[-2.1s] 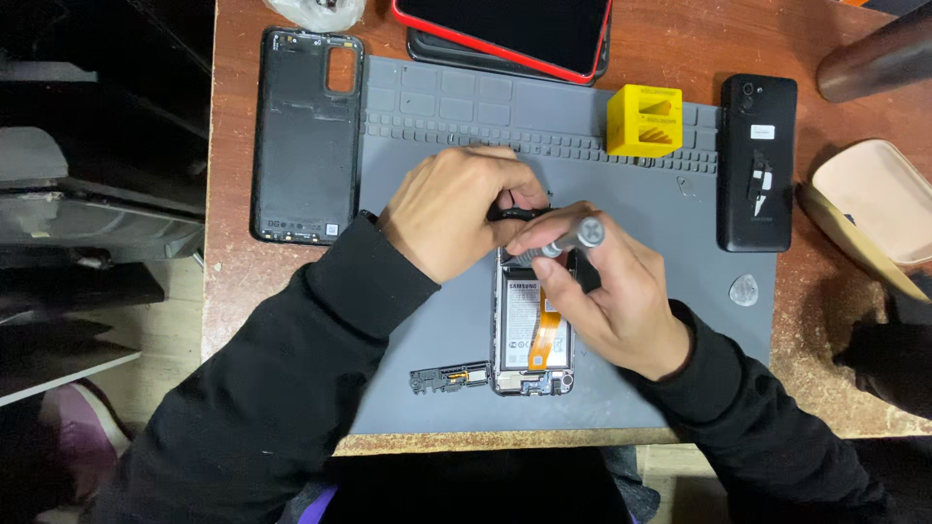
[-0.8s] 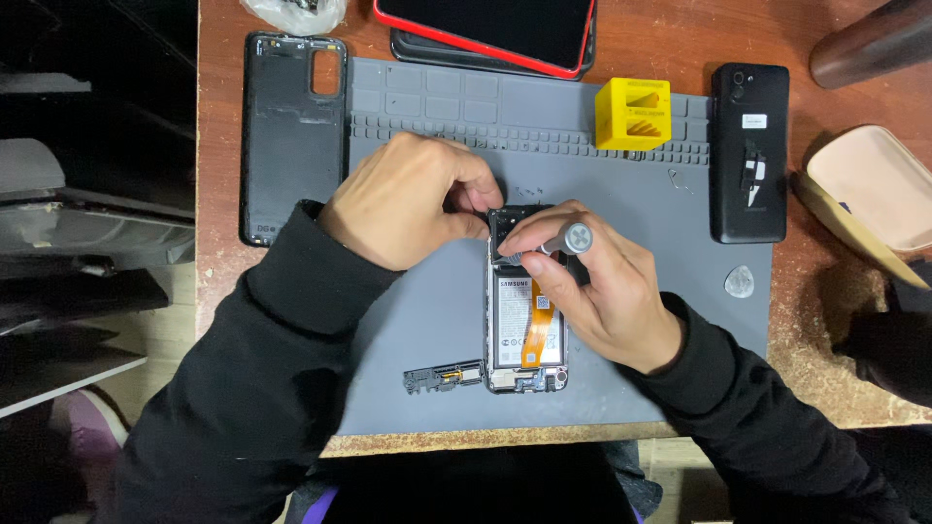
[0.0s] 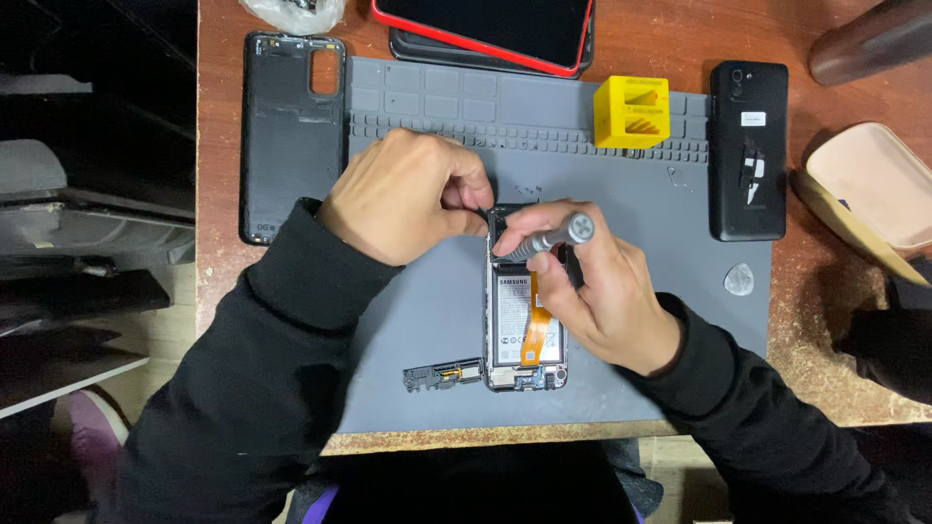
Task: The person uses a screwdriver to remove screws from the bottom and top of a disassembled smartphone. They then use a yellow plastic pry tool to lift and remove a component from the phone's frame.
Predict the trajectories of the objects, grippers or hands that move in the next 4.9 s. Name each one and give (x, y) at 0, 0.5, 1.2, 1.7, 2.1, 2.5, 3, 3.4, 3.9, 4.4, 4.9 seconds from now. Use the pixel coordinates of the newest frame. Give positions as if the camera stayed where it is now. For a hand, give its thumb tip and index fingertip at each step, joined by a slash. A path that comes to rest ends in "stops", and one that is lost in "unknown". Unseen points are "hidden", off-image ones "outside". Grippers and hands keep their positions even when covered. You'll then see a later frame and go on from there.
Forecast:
silver precision screwdriver: (550, 239) (536, 249) (535, 255) (538, 244) (540, 256) (532, 251) (559, 241) (598, 207) (615, 177) (626, 188) (561, 213)
left hand: (479, 226)/(479, 209) (476, 225)/(480, 207) (481, 228)/(479, 207) (481, 228)/(479, 208) (481, 227)/(477, 209) (479, 227)/(477, 207) (482, 229)/(472, 208) (481, 224)/(474, 210) (520, 192)/(523, 178) (526, 180)/(519, 187) (493, 189)/(494, 185)
right hand: (541, 249)/(523, 230) (512, 266)/(504, 245) (512, 268)/(504, 245) (506, 268)/(510, 241) (500, 275)/(507, 248) (507, 272)/(502, 244) (523, 253)/(520, 237) (561, 218)/(560, 199) (583, 182)/(590, 163) (590, 187)/(596, 172) (523, 222)/(525, 197)

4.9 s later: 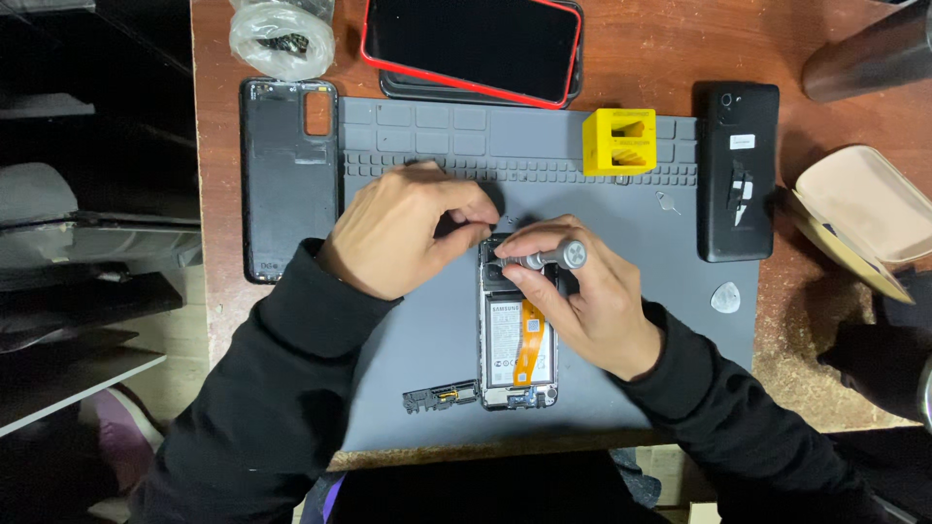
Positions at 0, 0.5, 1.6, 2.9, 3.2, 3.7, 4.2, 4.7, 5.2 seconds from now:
silver precision screwdriver: (546, 258) (535, 258) (513, 265) (518, 261) (513, 259) (512, 268) (514, 267) (524, 255) (574, 213)
left hand: (485, 223)/(485, 220) (479, 240)/(480, 231) (480, 242)/(480, 228) (480, 242)/(480, 228) (481, 244)/(479, 228) (480, 242)/(482, 228) (482, 243)/(481, 228) (485, 241)/(480, 227) (502, 215)/(503, 207)
right hand: (510, 266)/(511, 243) (502, 269)/(507, 243) (489, 272)/(485, 257) (495, 270)/(492, 250) (496, 269)/(495, 249) (492, 272)/(483, 252) (491, 279)/(486, 264) (496, 264)/(488, 248) (540, 220)/(537, 206)

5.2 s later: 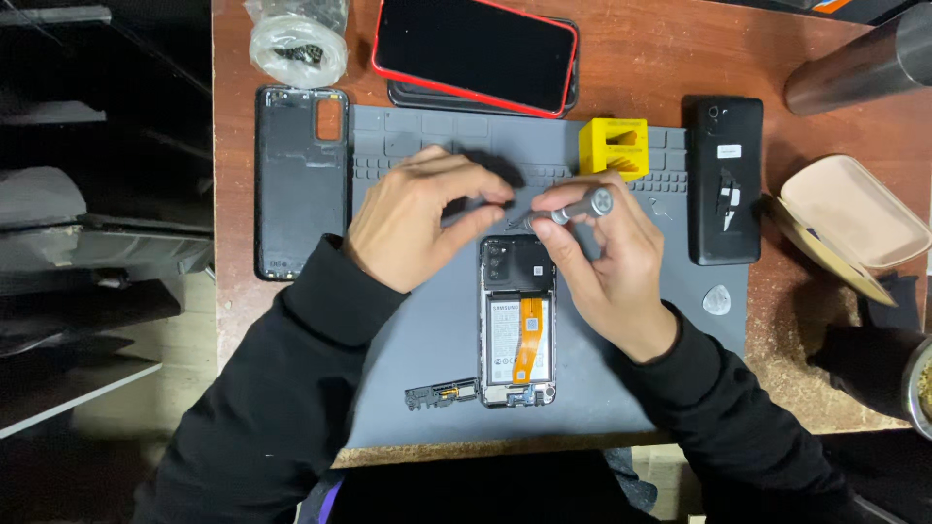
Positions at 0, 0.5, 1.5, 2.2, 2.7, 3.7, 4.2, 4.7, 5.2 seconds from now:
silver precision screwdriver: (572, 211) (583, 203) (540, 229) (519, 242) (520, 225) (521, 238) (522, 225) (524, 240) (525, 225)
left hand: (504, 216)/(505, 208) (512, 220)/(506, 217) (480, 231)/(478, 228) stops
right hand: (540, 218)/(537, 205) (555, 206)/(554, 191) (517, 233)/(514, 219) (499, 251)/(494, 237) (502, 241)/(493, 218) (496, 248)/(496, 231) (507, 241)/(509, 213) (494, 248)/(494, 223) (508, 240)/(503, 215)

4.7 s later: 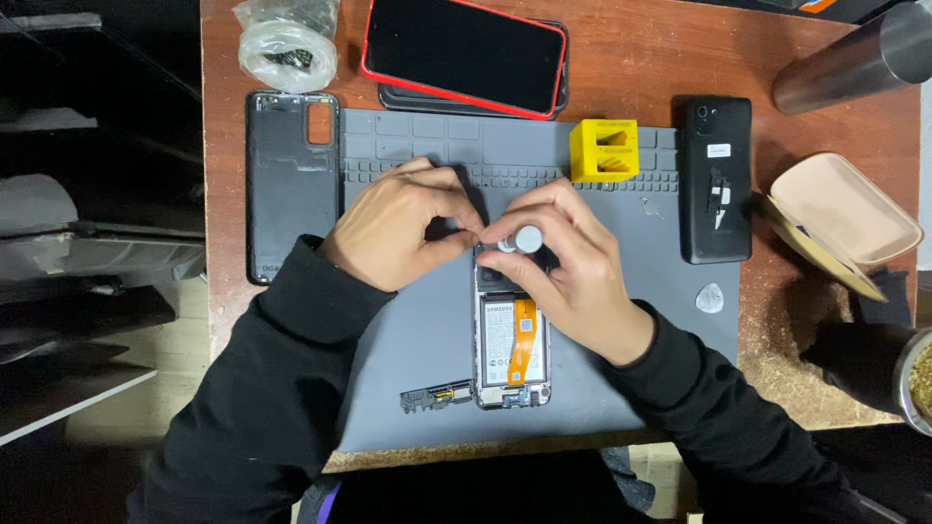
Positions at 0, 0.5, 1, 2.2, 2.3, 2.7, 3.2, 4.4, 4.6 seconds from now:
silver precision screwdriver: (514, 242) (515, 226) (510, 245) (538, 210) (549, 204) (584, 196) (566, 223) (547, 230) (546, 245)
left hand: (474, 235)/(467, 234) (475, 236)/(470, 232) (474, 238)/(467, 236) (484, 230)/(481, 230) (495, 226)/(493, 222) (515, 225)/(508, 225) (508, 221)/(496, 223) (510, 227)/(502, 225) (509, 225)/(508, 219)
right hand: (484, 249)/(484, 225) (498, 241)/(493, 216) (483, 249)/(480, 224) (530, 223)/(523, 192) (538, 218)/(535, 186) (567, 209)/(567, 179) (549, 235)/(550, 208) (535, 241)/(529, 222) (520, 249)/(518, 230)

